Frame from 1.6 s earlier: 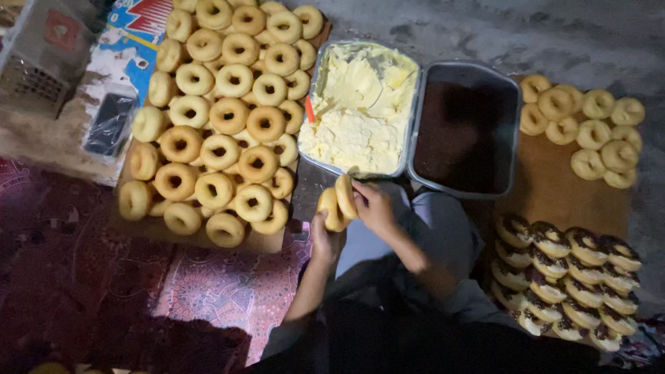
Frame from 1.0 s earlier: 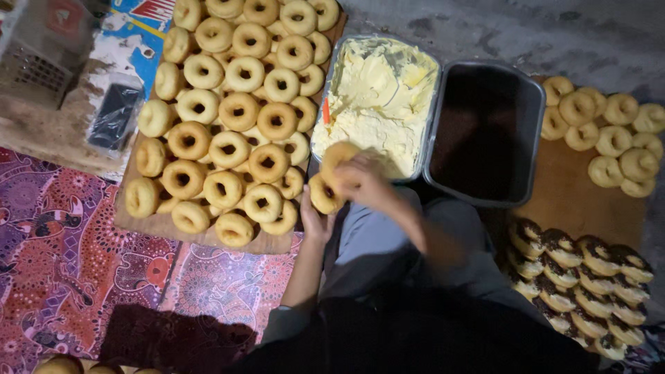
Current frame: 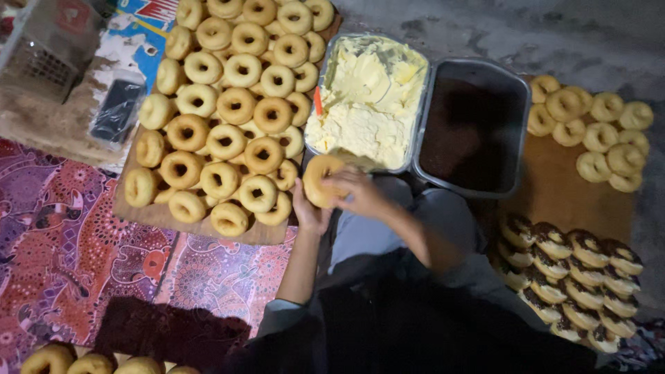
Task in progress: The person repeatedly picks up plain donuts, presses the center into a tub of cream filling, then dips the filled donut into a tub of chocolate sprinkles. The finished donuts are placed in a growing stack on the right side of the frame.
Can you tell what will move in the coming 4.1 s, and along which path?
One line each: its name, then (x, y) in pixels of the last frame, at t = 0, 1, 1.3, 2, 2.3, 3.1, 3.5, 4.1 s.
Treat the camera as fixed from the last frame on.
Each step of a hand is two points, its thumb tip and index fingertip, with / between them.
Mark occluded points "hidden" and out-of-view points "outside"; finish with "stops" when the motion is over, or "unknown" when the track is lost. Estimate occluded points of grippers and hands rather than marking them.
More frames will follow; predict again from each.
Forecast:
golden ring donut: (325, 180) (448, 151) (448, 160) (529, 227) (522, 223) (528, 226) stops
golden ring donut: (315, 190) (376, 204) (382, 208) (392, 209) (395, 212) (442, 163) (521, 201) (524, 206)
left hand: (297, 181)/(319, 169) (348, 195)/(367, 189) (354, 199)/(373, 198) (359, 196)/(379, 200) (363, 204)/(385, 200) (387, 206)/(402, 204) stops
right hand: (336, 196)/(332, 175) (445, 162)/(448, 146) (442, 177)/(437, 164) (538, 238)/(550, 233) (540, 238)/(545, 234) (432, 166)/(434, 156) (541, 205)/(532, 197) (536, 214)/(540, 207)

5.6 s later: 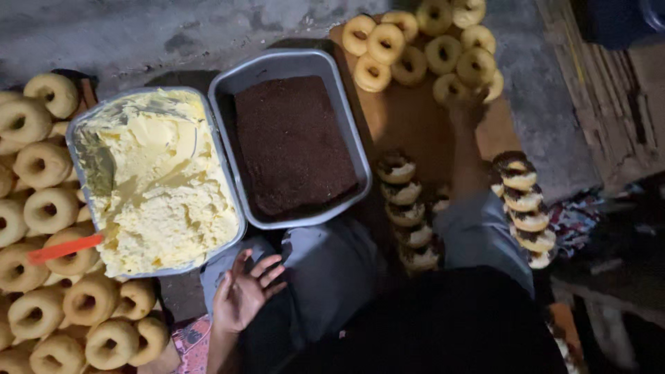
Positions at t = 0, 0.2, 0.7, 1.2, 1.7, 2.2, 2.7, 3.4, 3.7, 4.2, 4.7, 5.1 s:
golden ring donut: (476, 66) (476, 62) (461, 85) (287, 258) (150, 302) (105, 290) (115, 247) (109, 291) (128, 320) (220, 239) (234, 278) (204, 301)
pale ring donut: (451, 89) (449, 87) (439, 110) (266, 274) (178, 294) (147, 298) (153, 296) (157, 299) (152, 306) (188, 292) (179, 285) (193, 281)
left hand: (227, 273)/(250, 252) (229, 264)/(252, 244) (231, 265)/(254, 243) (240, 263)/(270, 235) (163, 292)/(183, 261) (131, 291)/(144, 268) (143, 294)/(153, 267) (139, 297)/(154, 271) (135, 300)/(158, 268) (156, 289)/(186, 258) (213, 269)/(194, 252) (175, 278)/(202, 249)
right hand: (448, 95)/(488, 77) (448, 81)/(484, 62) (436, 103)/(462, 83) (303, 266)/(308, 239) (189, 284)/(179, 259) (163, 275)/(140, 272) (162, 250)/(134, 245) (156, 288)/(126, 277) (190, 306)/(158, 308) (237, 228)/(230, 208) (275, 237)/(248, 244) (243, 305)/(223, 272)

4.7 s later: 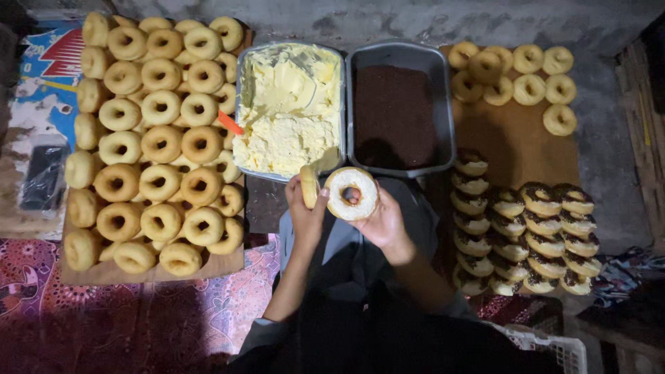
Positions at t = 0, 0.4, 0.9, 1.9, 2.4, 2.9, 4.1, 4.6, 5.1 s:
golden ring donut: (351, 194) (334, 197) (375, 146) (504, 181) (509, 166) stops
pale ring donut: (309, 187) (312, 194) (333, 206) (348, 210) (377, 203) (382, 150) hidden (538, 267) (538, 267)
left hand: (324, 192)/(310, 178) (291, 192)/(312, 180) (311, 203)/(327, 193) (329, 207)/(348, 195) (345, 203)/(357, 196) (325, 203)/(337, 192) (334, 202)/(347, 187) (335, 201)/(348, 186) (328, 206)/(339, 192)
right hand: (377, 183)/(357, 181) (341, 225)/(338, 191) (374, 157)/(371, 142) (520, 186)/(520, 195) (400, 189)/(386, 183) (378, 162)/(377, 149) (540, 155)/(539, 161) (557, 295)/(559, 290) (536, 273)/(525, 257)

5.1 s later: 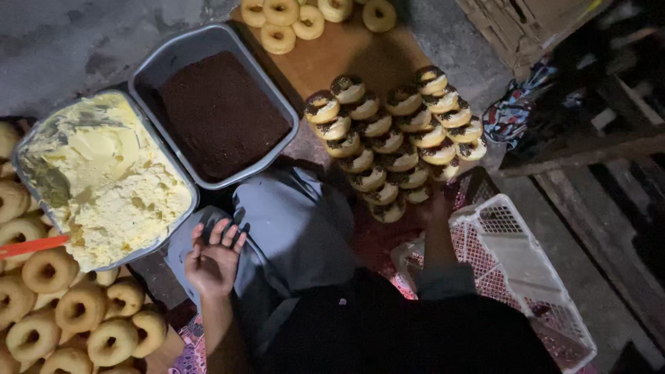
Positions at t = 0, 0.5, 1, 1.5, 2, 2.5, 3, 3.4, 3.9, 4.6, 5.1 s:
golden ring donut: outside outside outside outside outside (325, 102) (158, 220) (128, 260) (119, 201) (109, 208) (222, 134)
pale ring donut: (379, 15) (379, 15) (379, 15) (379, 15) (421, 62) (301, 120) (154, 272) (136, 286) (134, 273) (142, 277) (182, 252)
brown board with donuts: (359, 80) (374, 100) (390, 144) (386, 147) stops
left hand: (195, 248)/(200, 227) (200, 247)/(203, 228) (196, 248)/(202, 228) (197, 247)/(203, 225) (203, 238)/(213, 216) (209, 227)/(233, 198) (110, 295)/(129, 261) (100, 308)/(104, 281) (104, 303)/(108, 275) (94, 304)/(110, 272) (142, 270)/(158, 245)
right hand: (433, 177)/(420, 168) (443, 193)/(436, 188) (458, 242)/(454, 237) (522, 177)/(528, 173) (418, 65)/(426, 62) (310, 122)/(310, 111) (151, 251)/(129, 233) (127, 283)/(100, 282) (110, 245)/(88, 244) (111, 247)/(85, 235) (212, 147)/(203, 134)

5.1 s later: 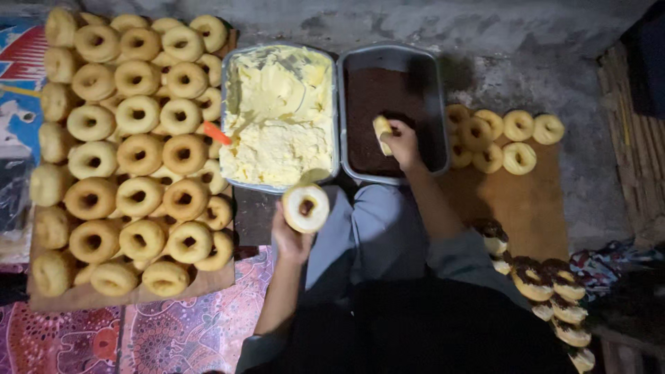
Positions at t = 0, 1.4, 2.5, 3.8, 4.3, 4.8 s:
golden ring donut: (383, 135) (528, 254) stops
pale ring donut: (306, 208) (351, 218) (474, 206) hidden (522, 231) (522, 231)
golden ring donut: (487, 158) (487, 158) (487, 158) (479, 157) (447, 185) (305, 215)
pale ring donut: (519, 158) (519, 158) (519, 158) (511, 157) (421, 204) (294, 220)
left hand: (277, 204)/(299, 192) (329, 207)/(354, 201) (307, 205)/(324, 199) (303, 205)/(321, 198) (395, 219)/(397, 203) (277, 215)/(294, 200)
right hand: (374, 141)/(372, 127) (514, 229)/(512, 220) (501, 205)/(493, 197) (482, 161)/(497, 151) (436, 202)/(450, 186) (310, 212)/(310, 202)

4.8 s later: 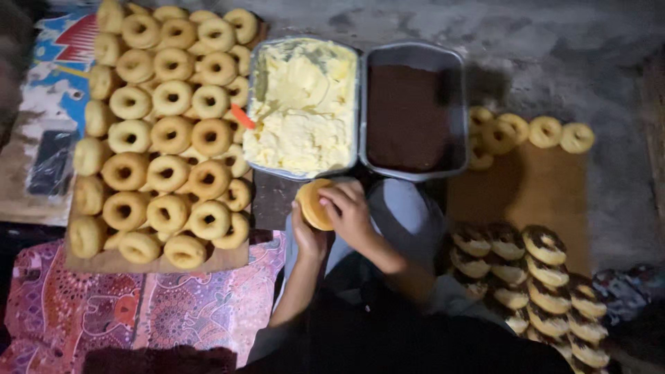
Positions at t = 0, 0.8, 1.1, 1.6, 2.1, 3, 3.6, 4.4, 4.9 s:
golden ring donut: (320, 203) (294, 133) (268, 179) (305, 172) (320, 195) (386, 139) (451, 168) (603, 261) (601, 270)
pale ring donut: (310, 208) (266, 198) (268, 205) (277, 203) (301, 190) (327, 194) (346, 203) (360, 203) (409, 156)
left hand: (293, 201)/(311, 188) (248, 203)/(262, 186) (250, 198)/(263, 183) (250, 196)/(273, 184) (292, 198)/(306, 180) (298, 193)/(318, 179) (316, 200)/(337, 191) (326, 199)/(347, 190) (335, 194)/(350, 195)
right hand: (325, 201)/(326, 191) (294, 161)/(282, 147) (287, 197)/(275, 187) (304, 199)/(296, 179) (323, 205)/(325, 187) (388, 151)/(388, 129) (475, 174)/(466, 167) (587, 263)/(600, 265) (423, 151)/(414, 144)

